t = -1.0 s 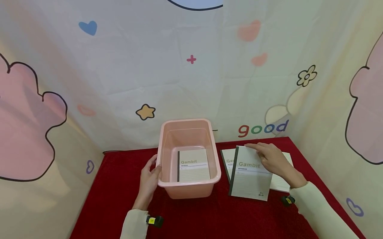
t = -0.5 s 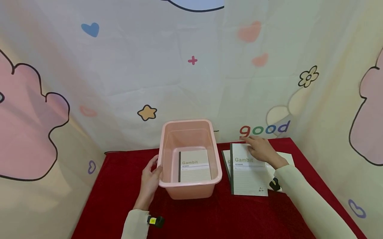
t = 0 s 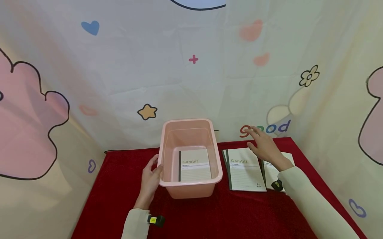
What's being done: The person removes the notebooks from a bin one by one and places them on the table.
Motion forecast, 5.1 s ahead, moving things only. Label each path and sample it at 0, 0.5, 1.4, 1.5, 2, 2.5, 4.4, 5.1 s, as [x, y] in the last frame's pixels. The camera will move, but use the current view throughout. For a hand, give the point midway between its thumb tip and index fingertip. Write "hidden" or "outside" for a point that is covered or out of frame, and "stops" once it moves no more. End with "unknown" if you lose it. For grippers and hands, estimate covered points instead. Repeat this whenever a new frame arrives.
right hand: [245, 136] [248, 134] [218, 132] [214, 130] [196, 123] [185, 123] unknown

